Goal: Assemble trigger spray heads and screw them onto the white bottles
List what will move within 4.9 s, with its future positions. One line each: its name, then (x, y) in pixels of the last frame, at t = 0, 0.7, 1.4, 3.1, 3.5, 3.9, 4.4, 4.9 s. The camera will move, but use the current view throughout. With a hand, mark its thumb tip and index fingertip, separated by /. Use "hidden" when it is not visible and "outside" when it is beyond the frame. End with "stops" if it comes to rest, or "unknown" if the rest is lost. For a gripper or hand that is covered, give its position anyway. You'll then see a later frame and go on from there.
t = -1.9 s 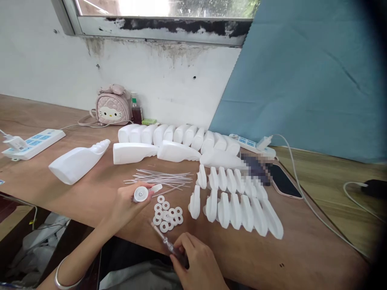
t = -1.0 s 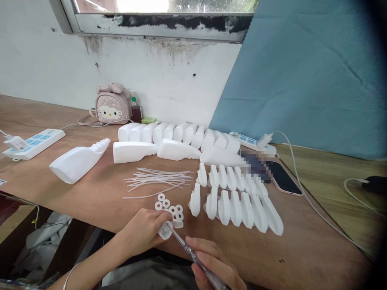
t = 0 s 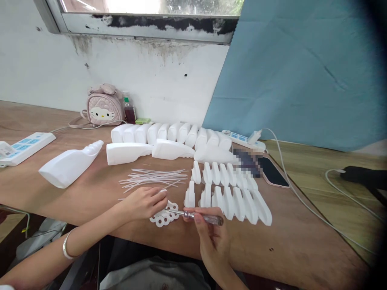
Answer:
clear-handled screwdriver: (197, 217) (223, 243) hidden (97, 191) (108, 197) stops
white trigger spray head: (158, 198) (166, 194) (317, 221) (269, 208) stops
white trigger spray head: (190, 195) (190, 195) (190, 195) (190, 195) (189, 197) (187, 201) (182, 230) (174, 235)
left hand: (164, 203)/(167, 201) (178, 201)/(175, 190) outside unknown
right hand: (198, 216)/(195, 212) (210, 239)/(208, 232) (318, 234)/(318, 238) (128, 191)/(124, 181) (179, 203)/(166, 192) (191, 206)/(180, 198) (182, 237)/(181, 226) (173, 243)/(173, 232)

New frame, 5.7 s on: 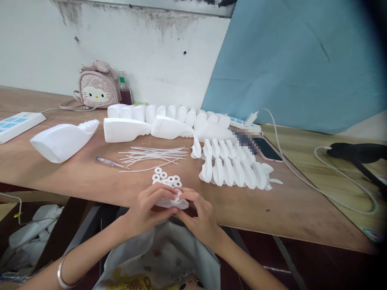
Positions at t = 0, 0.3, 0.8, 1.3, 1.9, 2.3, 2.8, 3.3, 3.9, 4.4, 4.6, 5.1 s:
white ring washer: (177, 193) (175, 197) (174, 203) stops
thin white dip tube: (145, 169) (145, 169) (145, 169) (145, 169) (145, 169) (145, 169) (146, 167) (171, 141) (141, 139) (139, 141) (130, 149) (129, 145)
left hand: (174, 211)/(177, 202) (172, 209)/(177, 203) (171, 213)/(176, 206) (171, 212)/(175, 208) (174, 212)/(178, 206) (147, 169)/(148, 170) (142, 167)/(140, 170) (176, 186)/(174, 187) (172, 186)/(176, 186) (174, 192)/(177, 190) (174, 196)/(176, 195) (170, 191)/(174, 190)
right hand: (175, 208)/(178, 199) (175, 210)/(174, 203) (176, 212)/(171, 206) (175, 211)/(173, 211) (176, 212)/(180, 201) (172, 216)/(180, 201) (172, 215)/(179, 199) (171, 215)/(173, 195) stops

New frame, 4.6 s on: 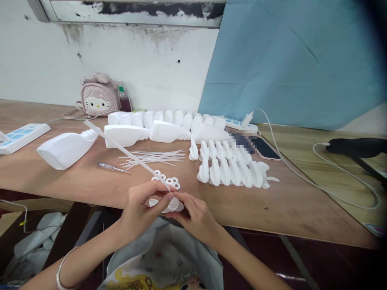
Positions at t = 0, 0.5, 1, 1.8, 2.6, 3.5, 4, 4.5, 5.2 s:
white trigger spray head: (170, 205) (170, 205) (172, 205) (171, 205) (189, 196) (207, 189) (206, 191) (188, 213) (203, 185)
white plastic bottle: (67, 149) (67, 149) (67, 149) (67, 149) (62, 148) (55, 170) (23, 191) (109, 200) (130, 174)
thin white dip tube: (128, 153) (128, 150) (152, 149) (139, 176) (128, 179) (156, 158) (143, 184) hidden hidden
left hand: (170, 195)/(172, 194) (166, 190)/(169, 189) (175, 196)/(173, 196) (175, 197)/(173, 200) (51, 152)/(43, 154) (14, 168)/(24, 163) outside (74, 184)/(80, 181) (101, 166)/(104, 161)
right hand: (169, 215)/(170, 195) (169, 215)/(170, 196) (169, 214)/(170, 197) (168, 213)/(170, 199) (183, 200)/(187, 191) (198, 192)/(202, 181) (199, 196)/(201, 185) (184, 215)/(182, 204) (188, 184)/(194, 168)

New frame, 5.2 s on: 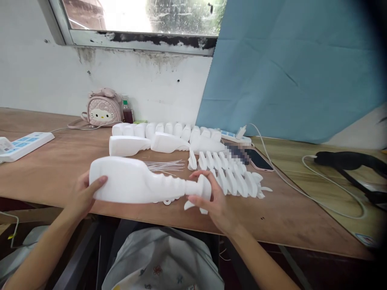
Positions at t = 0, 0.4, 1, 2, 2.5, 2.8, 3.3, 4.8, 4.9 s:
white trigger spray head: (202, 193) (197, 152) (197, 164) (202, 161) (202, 160) (200, 161) (189, 168) (49, 93) (56, 89)
white plastic bottle: (136, 182) (140, 140) (141, 151) (129, 142) (130, 142) (131, 145) (111, 161) (72, 128) (78, 122)
left hand: (108, 175)/(109, 169) (122, 144)/(121, 132) (121, 144)/(118, 135) (110, 140)/(101, 122) (111, 144)/(96, 116) (112, 142)/(108, 125) (172, 169)/(186, 146) (84, 131)/(74, 123) (87, 130)/(79, 123)
right hand: (189, 192)/(193, 178) (189, 143)/(191, 142) (183, 167)/(187, 158) (200, 166)/(197, 145) (205, 149)/(198, 169) (202, 152)/(198, 171) (192, 159)/(190, 179) (177, 169)/(174, 170) (175, 169)/(173, 170)

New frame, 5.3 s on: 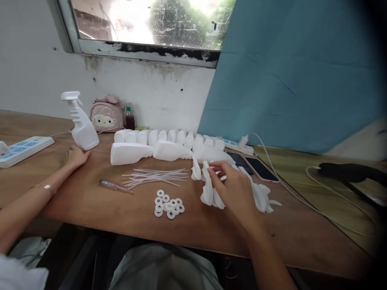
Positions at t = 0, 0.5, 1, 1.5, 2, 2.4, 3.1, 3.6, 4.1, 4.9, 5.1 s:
white trigger spray head: (207, 192) (207, 192) (205, 194) (191, 183) (173, 193) (171, 197) (170, 202) (167, 201) (169, 200) (174, 196) (173, 196)
white ring washer: hidden hidden (160, 206) (160, 192) (163, 185) (165, 187) (166, 195) (165, 196) (167, 196) (174, 190) (172, 191)
right hand: (211, 169)/(210, 167) (204, 176)/(208, 172) (205, 183)/(206, 178) (192, 178)/(193, 172) (177, 194)/(182, 183) (177, 203)/(176, 174) (173, 207)/(166, 200) (169, 209)/(165, 202) (166, 206)/(166, 192) (178, 202)/(176, 188) (175, 205)/(174, 190)

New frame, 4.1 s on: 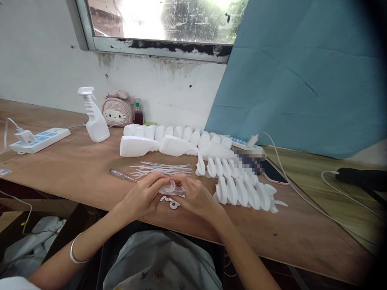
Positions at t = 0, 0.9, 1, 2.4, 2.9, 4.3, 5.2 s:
white trigger spray head: (171, 188) (177, 187) (175, 187) (174, 180) (169, 183) (192, 176) (192, 179)
white ring washer: (170, 185) (177, 182) (175, 183) (172, 176) (168, 178) hidden hidden
thin white dip tube: hidden hidden (160, 174) (150, 120) (129, 122) (120, 162) (104, 162)
left hand: (161, 190)/(174, 185) (141, 172)/(140, 177) (145, 169)/(144, 172) (174, 167)/(174, 167) (173, 167)/(166, 171) (176, 173)/(172, 172) (181, 178)/(178, 179)
right hand: (169, 195)/(169, 182) (180, 194)/(179, 181) (177, 196)/(177, 182) (171, 187)/(174, 173) (167, 189)/(167, 172) (190, 171)/(197, 156) (188, 170)/(194, 163)

